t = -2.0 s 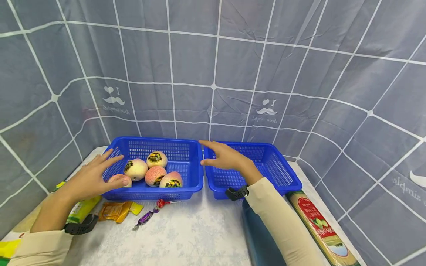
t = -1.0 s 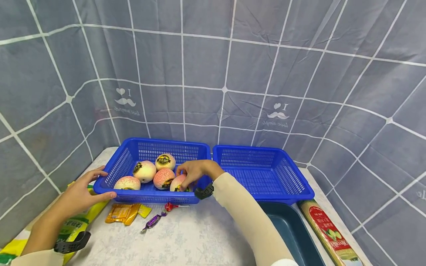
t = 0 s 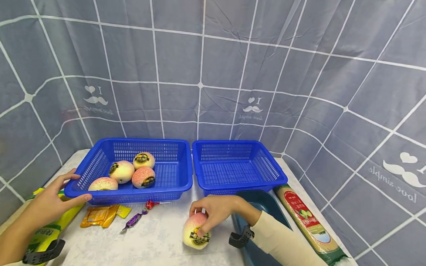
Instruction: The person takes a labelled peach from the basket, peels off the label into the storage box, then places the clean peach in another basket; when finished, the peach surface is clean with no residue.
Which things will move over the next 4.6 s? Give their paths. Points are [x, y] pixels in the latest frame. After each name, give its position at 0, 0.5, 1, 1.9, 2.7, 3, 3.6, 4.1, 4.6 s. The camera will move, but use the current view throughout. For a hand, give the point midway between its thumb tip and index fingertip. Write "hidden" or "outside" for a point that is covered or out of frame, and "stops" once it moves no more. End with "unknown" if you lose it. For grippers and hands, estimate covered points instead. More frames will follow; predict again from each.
pink and yellow peach: [196, 231] [192, 227] [192, 228] [192, 229] [191, 227] [191, 227] [191, 228] [191, 228] [203, 188]
black and gold sticker label: [199, 237] [192, 223] [191, 223] [191, 227] [243, 212] stops
left hand: [83, 186] [83, 185] [181, 222] [191, 227] [190, 226] [191, 226] [190, 226] [191, 225] [202, 186]
right hand: [193, 227] [189, 219] [190, 219] [192, 222] [242, 206] [240, 208] [243, 212] [254, 192] [276, 176]

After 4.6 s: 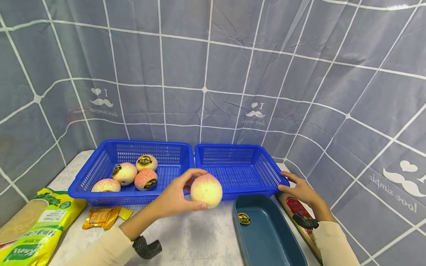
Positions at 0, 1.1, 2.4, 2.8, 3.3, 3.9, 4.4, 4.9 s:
pink and yellow peach: [206, 191] [231, 169] [217, 185] stops
pink and yellow peach: [146, 180] [146, 180] [146, 180] [146, 180] [146, 180] [144, 180] [149, 171] [188, 205]
black and gold sticker label: [150, 184] [150, 184] [150, 184] [150, 184] [150, 184] [151, 180] [152, 177] [192, 213]
left hand: [205, 189] [230, 167] [177, 157] [88, 184] [82, 189] stops
right hand: [278, 181] [278, 182] [279, 174] [241, 154] [166, 162] [138, 183] [145, 172] [184, 205]

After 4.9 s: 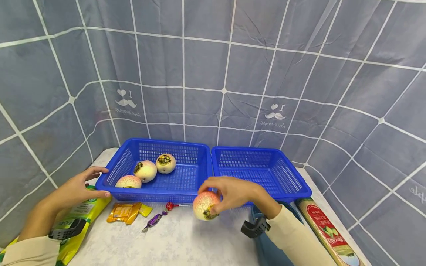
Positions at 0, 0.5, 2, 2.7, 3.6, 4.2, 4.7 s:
pink and yellow peach: [206, 206] [216, 237] [216, 230] [216, 228] [216, 228] [219, 202] [238, 136]
black and gold sticker label: [210, 214] [219, 239] [218, 226] [278, 225] stops
left hand: [107, 183] [105, 183] [216, 234] [215, 232] [215, 231] [218, 202] [236, 138]
right hand: [202, 205] [211, 231] [221, 220] [276, 218] [276, 215] [299, 185] [299, 188]

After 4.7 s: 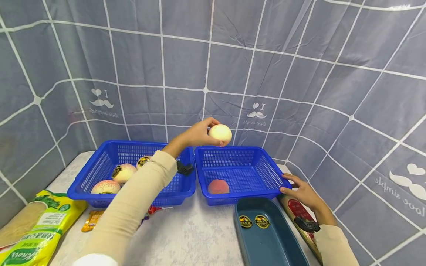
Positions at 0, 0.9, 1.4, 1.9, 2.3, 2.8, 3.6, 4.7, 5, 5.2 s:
pink and yellow peach: [220, 134] [214, 172] stops
pink and yellow peach: [144, 162] [144, 162] [144, 162] [144, 162] [144, 162] [144, 162] [150, 159] [201, 229] stops
black and gold sticker label: [142, 161] [142, 161] [142, 161] [142, 161] [142, 161] [142, 161] [152, 155] [203, 227] stops
left hand: [219, 137] [213, 168] [203, 152] [85, 176] [78, 188] [78, 190] [78, 190] [78, 186] [86, 181] [141, 204]
right hand: [280, 184] [281, 184] [280, 183] [257, 157] [185, 146] [149, 162] [150, 160] [198, 232] [201, 227] [203, 221]

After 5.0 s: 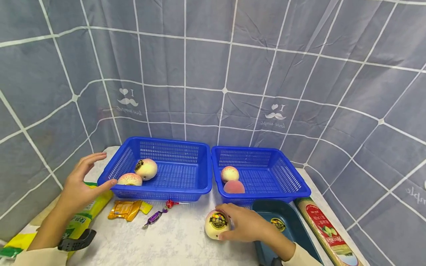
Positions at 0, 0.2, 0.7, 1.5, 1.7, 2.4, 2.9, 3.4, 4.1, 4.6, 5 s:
pink and yellow peach: [217, 225] [216, 226] [217, 228] [216, 226] [217, 226] [218, 225] [219, 226] [241, 178] [260, 172] [254, 185] [252, 184]
black and gold sticker label: [218, 220] [217, 222] [219, 228] [257, 211] [267, 232] [267, 241] stops
left hand: [112, 172] [159, 197] [216, 229] [216, 229] [216, 229] [216, 229] [217, 229] [238, 178] [259, 170] [253, 183] [250, 180]
right hand: [215, 225] [217, 219] [221, 224] [258, 212] [268, 226] [266, 237] [283, 187] [296, 186] stops

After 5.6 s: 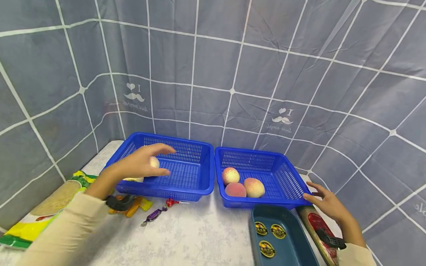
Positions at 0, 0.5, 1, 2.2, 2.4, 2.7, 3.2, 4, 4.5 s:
pink and yellow peach: [153, 163] [153, 163] [153, 163] [188, 169] [210, 204] [215, 232] [214, 237] [212, 237] [212, 230]
black and gold sticker label: [142, 161] [142, 161] [142, 161] [186, 162] [209, 197] [213, 225] [217, 229] stops
left hand: [171, 164] [110, 176] [109, 176] [108, 174] [107, 173] [108, 173] [108, 174] [194, 224] [213, 234]
right hand: [303, 189] [220, 146] [155, 145] [187, 172] [207, 203] [212, 231] [215, 237] [214, 229] [217, 224]

